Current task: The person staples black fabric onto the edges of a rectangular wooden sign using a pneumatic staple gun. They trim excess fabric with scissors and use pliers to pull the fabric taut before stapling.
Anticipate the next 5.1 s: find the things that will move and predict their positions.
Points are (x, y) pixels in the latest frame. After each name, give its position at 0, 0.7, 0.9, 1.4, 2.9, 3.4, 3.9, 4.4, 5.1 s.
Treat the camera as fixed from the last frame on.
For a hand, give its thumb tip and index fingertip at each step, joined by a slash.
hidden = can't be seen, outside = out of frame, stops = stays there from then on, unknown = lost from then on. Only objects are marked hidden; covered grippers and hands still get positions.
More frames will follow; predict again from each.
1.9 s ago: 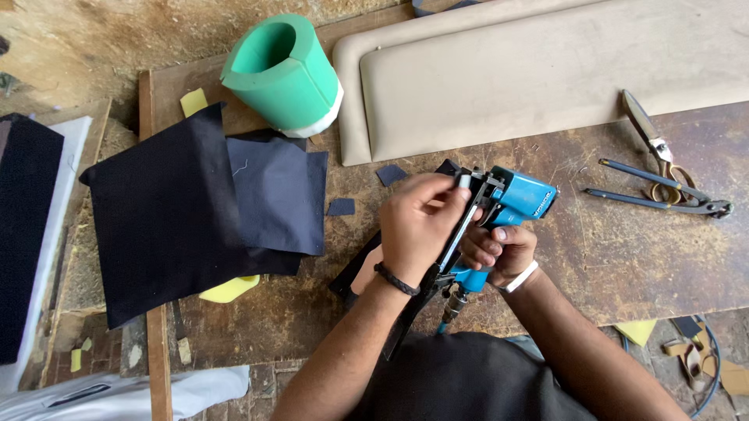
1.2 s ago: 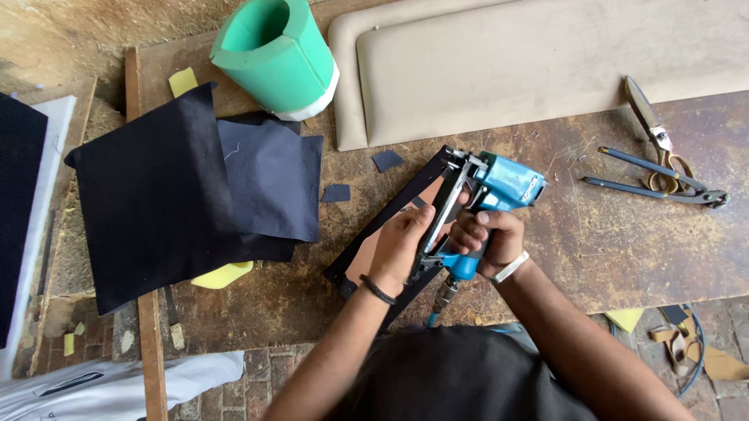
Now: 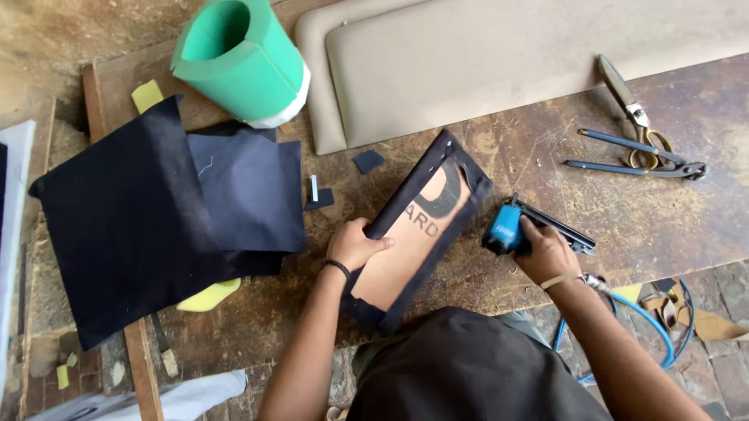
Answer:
blue pneumatic staple gun: (532, 232) (541, 232) (541, 232) (541, 232) (491, 179) (512, 206) (519, 220) (519, 220) (480, 243)
small narrow board edged in black fabric: (415, 232) (461, 175) (455, 178) (445, 181) (434, 188) (440, 188) (460, 189) (432, 191) (431, 223)
left hand: (393, 241)/(374, 231) (450, 248)/(435, 192) (440, 197)/(436, 167) (454, 173)/(443, 128) (429, 191)/(426, 129) (448, 195)/(437, 132) (433, 235)/(429, 198) (418, 233)/(405, 185) (404, 271)/(396, 220)
right hand: (512, 256)/(521, 213) (480, 155)/(458, 163) (481, 159)/(468, 160) (463, 156)/(448, 163) (479, 188)/(483, 186) (486, 219)/(503, 185) (468, 205)/(455, 211) (446, 220)/(451, 217) (479, 263)/(485, 247)

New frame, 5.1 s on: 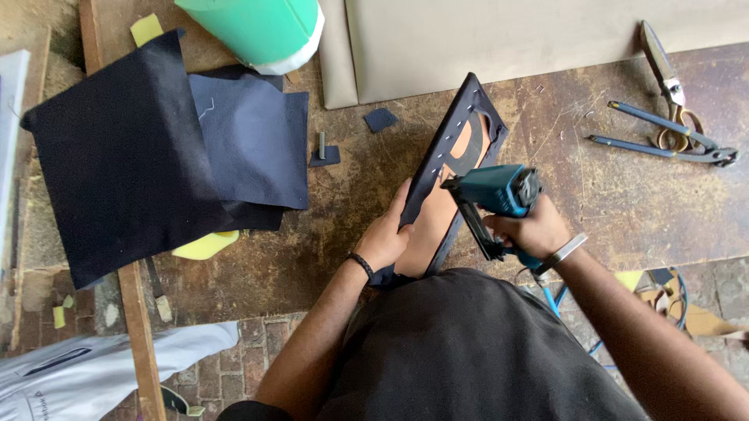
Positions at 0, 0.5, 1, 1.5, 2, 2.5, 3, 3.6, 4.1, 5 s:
blue pneumatic staple gun: (494, 205) (459, 218) (448, 242) (440, 266) (514, 225) (544, 214) (556, 205) (568, 170) (573, 177) (566, 179)
small narrow board edged in black fabric: (445, 181) (443, 174) (442, 174) (443, 178) (448, 186) (484, 39) outside stops
large square board with black fabric cover: (123, 158) (123, 158) (123, 158) (123, 158) (123, 158) (123, 158) (123, 158) (120, 160) (119, 159) (163, 178)
left hand: (414, 229)/(409, 177) (414, 233)/(405, 173) (375, 204)/(402, 190) (353, 193)/(394, 182) (410, 245)/(413, 212) (437, 123)/(435, 94) (408, 129)/(406, 119) (178, 198)/(201, 227) (166, 194)/(185, 233) (183, 302)/(187, 265)
right hand: (491, 225)/(498, 210) (457, 234)/(470, 224) (454, 263)/(469, 250) (457, 281)/(449, 266) (504, 250)/(524, 253) (538, 239)/(554, 210) (555, 229)/(562, 223) (543, 194)/(573, 155) (546, 198)/(577, 162) (554, 188)/(572, 166)

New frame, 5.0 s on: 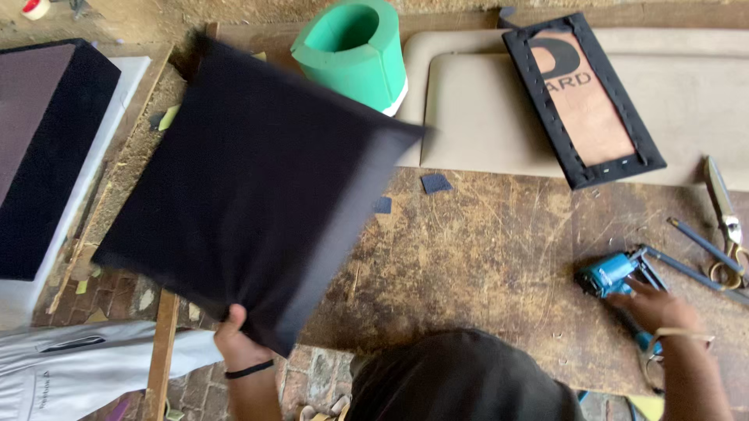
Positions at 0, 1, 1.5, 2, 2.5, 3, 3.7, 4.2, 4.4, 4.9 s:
large square board with black fabric cover: (258, 193) (555, 230) (439, 199) (452, 177) (436, 164) (437, 160) (437, 167) (429, 160) (428, 158) (439, 151)
long blue-handled pincer pliers: (702, 263) (702, 263) (702, 263) (702, 263) (702, 263) (702, 263) (702, 263) (702, 263) (720, 262) (698, 242)
left hand: (238, 306)/(247, 271) (423, 250)/(399, 225) (419, 131)/(427, 77) (462, 86)/(466, 52) (433, 68)/(433, 29) (430, 79)/(445, 40) (411, 51)/(413, 13) (397, 46)/(395, 24) (389, 43)/(392, 27) (411, 25)/outside
right hand: (609, 292)/(631, 276) (579, 314)/(590, 261) (448, 221)/(436, 186) (506, 31)/(487, 46) (476, 48)/(455, 53) (499, 174)/(499, 179) (605, 269)/(634, 261) unknown

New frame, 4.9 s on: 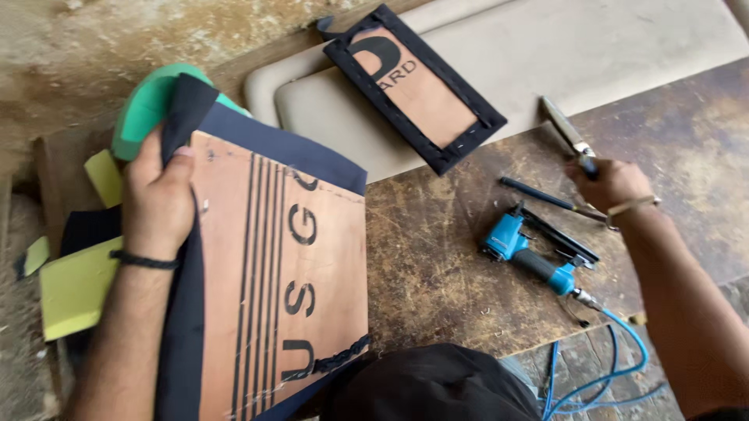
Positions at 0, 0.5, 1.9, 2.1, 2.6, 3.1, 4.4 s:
large square board with black fabric cover: (275, 257) (273, 267) (254, 274) (257, 272) (259, 277) (257, 273) (257, 264)
long blue-handled pincer pliers: (573, 196) (421, 242) (397, 268) (372, 200) (279, 107) (265, 105) (321, 113)
left hand: (187, 147)/(178, 115) (190, 151)/(193, 134) (181, 159)/(180, 135) (183, 160)/(184, 139) (187, 166)/(183, 141) (185, 167)/(181, 144) (190, 169)/(186, 136)
right hand: (567, 171)/(578, 171) (402, 203)/(401, 204) (381, 237)/(370, 227) (376, 176)/(369, 174) (326, 93)/(317, 4) (319, 117)/(293, 20) (376, 58)/(358, 60)

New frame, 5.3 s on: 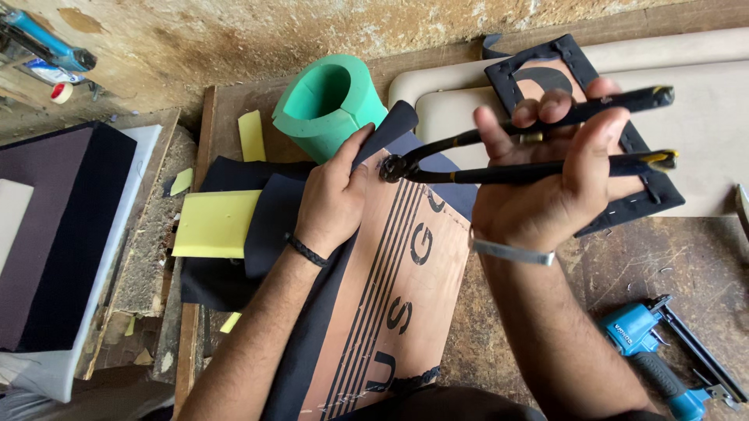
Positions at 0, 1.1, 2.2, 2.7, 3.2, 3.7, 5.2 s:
long blue-handled pincer pliers: (521, 150) (519, 157) (520, 145) (526, 223) (570, 305) (589, 339) outside
right hand: (618, 121)/(592, 89) (617, 145)/(606, 101) (604, 108)/(599, 92) (583, 156)/(536, 148) (576, 279)/(566, 235) (565, 341)/(597, 283) outside/(614, 374)

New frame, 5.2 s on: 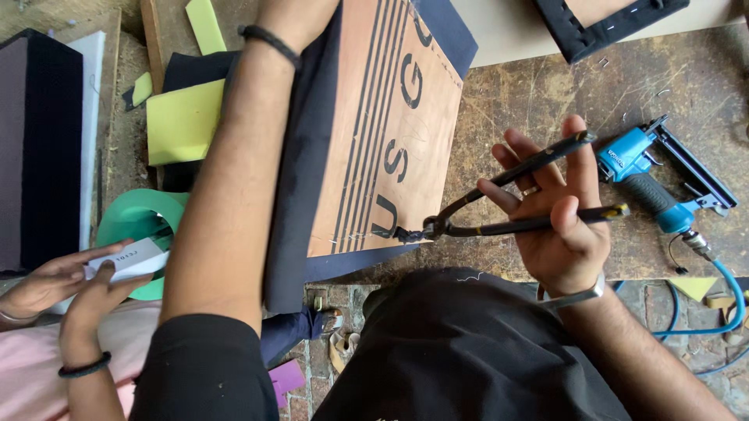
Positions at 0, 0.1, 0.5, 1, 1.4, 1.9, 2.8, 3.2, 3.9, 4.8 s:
large square board with black fabric cover: hidden (379, 131) (363, 128) (363, 138) (365, 138) (369, 137) (367, 133) (363, 131) (365, 132) (372, 124)
long blue-handled pincer pliers: (517, 201) (514, 202) (474, 220) (471, 253) (509, 207) (469, 243) (474, 220) (458, 260) (484, 197) (463, 176)
right hand: (571, 208)/(575, 120) (574, 214)/(581, 125) (530, 247)/(554, 160) (535, 263)/(544, 230) (594, 158)/(561, 139) (544, 291)/(567, 183) (567, 235)/(548, 153) (518, 291)/(524, 219) (588, 169)/(540, 139) (563, 121)/(536, 124)

